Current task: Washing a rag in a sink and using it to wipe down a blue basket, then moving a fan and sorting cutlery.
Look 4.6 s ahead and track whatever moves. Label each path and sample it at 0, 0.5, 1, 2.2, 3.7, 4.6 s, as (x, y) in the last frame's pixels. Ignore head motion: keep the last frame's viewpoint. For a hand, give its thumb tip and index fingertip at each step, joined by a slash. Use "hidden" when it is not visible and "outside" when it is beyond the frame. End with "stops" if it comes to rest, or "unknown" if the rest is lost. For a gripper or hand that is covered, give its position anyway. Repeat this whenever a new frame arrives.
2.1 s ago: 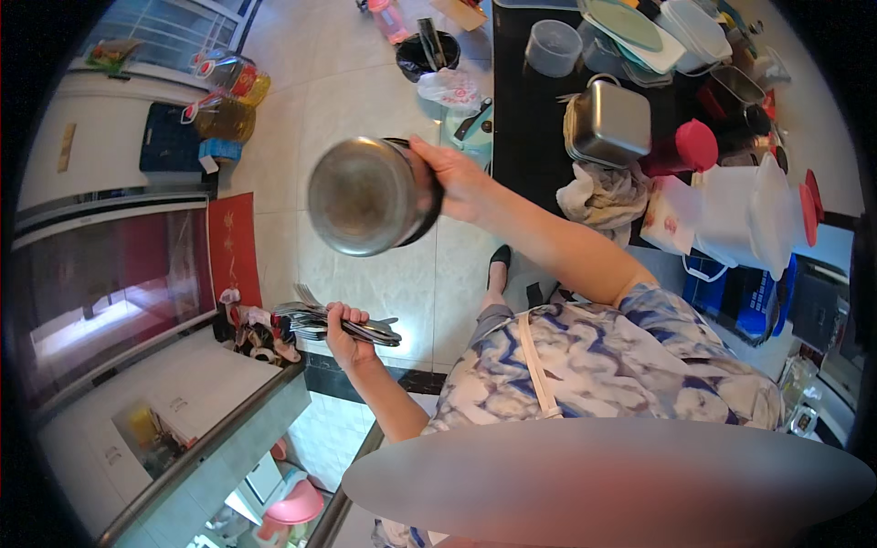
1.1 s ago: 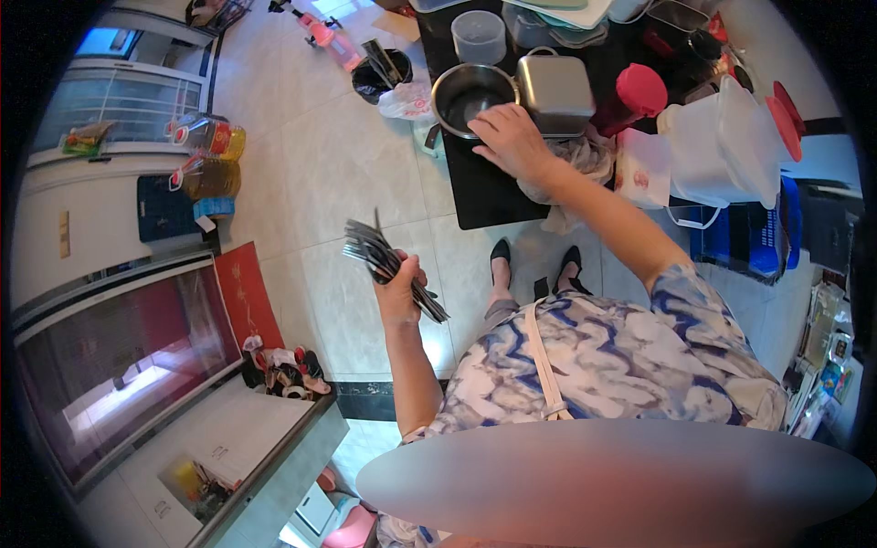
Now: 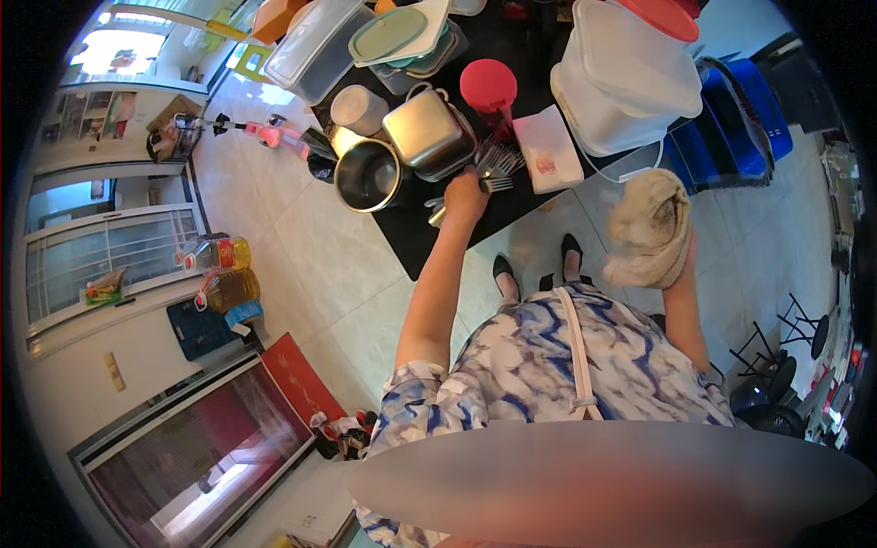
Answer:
beige rag: (648, 229) (633, 254) (602, 244) (540, 218) (567, 210) (546, 223)
steel fork: hidden hidden hidden hidden (478, 194) (461, 246)
left hand: (486, 189)/(473, 177) (487, 193)/(465, 164) (483, 189)/(474, 164) (483, 181)/(473, 171) (487, 187)/(487, 184) (486, 231)/(482, 234)
right hand: (686, 215)/(658, 197) (666, 278)/(644, 239) (589, 259)/(587, 228) (518, 226)/(518, 207) (549, 223)/(545, 197) (527, 240)/(508, 218)

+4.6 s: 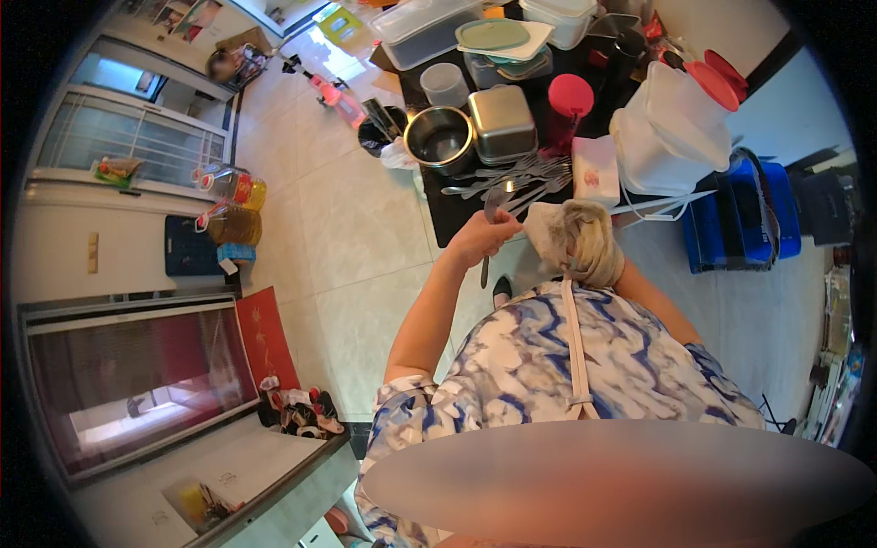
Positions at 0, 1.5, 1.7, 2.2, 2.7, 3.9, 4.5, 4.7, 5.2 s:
beige rag: (575, 241) (521, 232) (524, 239) (571, 271) (601, 274) (572, 238) (555, 236) (533, 241) (519, 260)
steel fork: (489, 236) (481, 202) (472, 215) (499, 176) hidden (511, 246) (500, 255) (484, 248) (441, 230)
steel fork: hidden hidden hidden hidden hidden (536, 232) (518, 244) (513, 207) (446, 216)
left hand: (518, 228)/(513, 231) (462, 222)/(476, 242) (478, 194)/(502, 205) (505, 152)/(529, 161) (532, 192)/(531, 187) (540, 239)/(532, 242) (524, 234)/(522, 240) (498, 227)/(500, 235) (436, 196)/(448, 210)
right hand: (554, 252)/(543, 223) (489, 215)/(485, 207) (486, 242)/(476, 225) (545, 269)/(540, 255) (584, 272)/(591, 254) (555, 216)/(554, 213) (527, 220)/(530, 207) (508, 227)/(508, 217) (489, 281)/(487, 256)

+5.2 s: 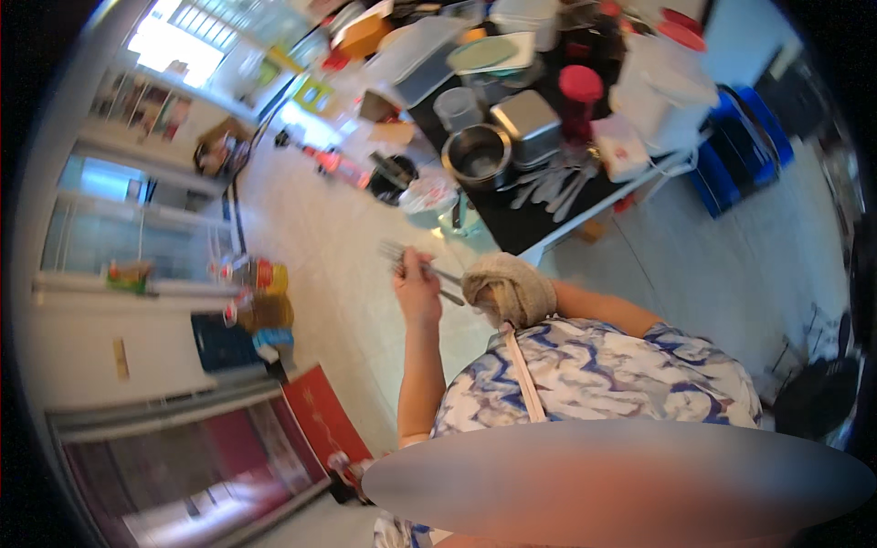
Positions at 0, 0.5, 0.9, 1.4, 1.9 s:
beige rag: (508, 289) (580, 292) (636, 292) (681, 348) (717, 428)
steel fork: (425, 281) (530, 235) (604, 281) (693, 274) (740, 396)
steel fork: (426, 266) (536, 234) (607, 286) (705, 279) (744, 413)
left hand: (410, 249)/(426, 259) (532, 200)/(543, 213) (632, 291)/(639, 273) (718, 289)/(726, 280) (738, 425)/(739, 435)
right hand: (482, 318)/(475, 293) (557, 275)/(555, 265) (638, 302)/(637, 289) (659, 397)/(663, 389) unknown

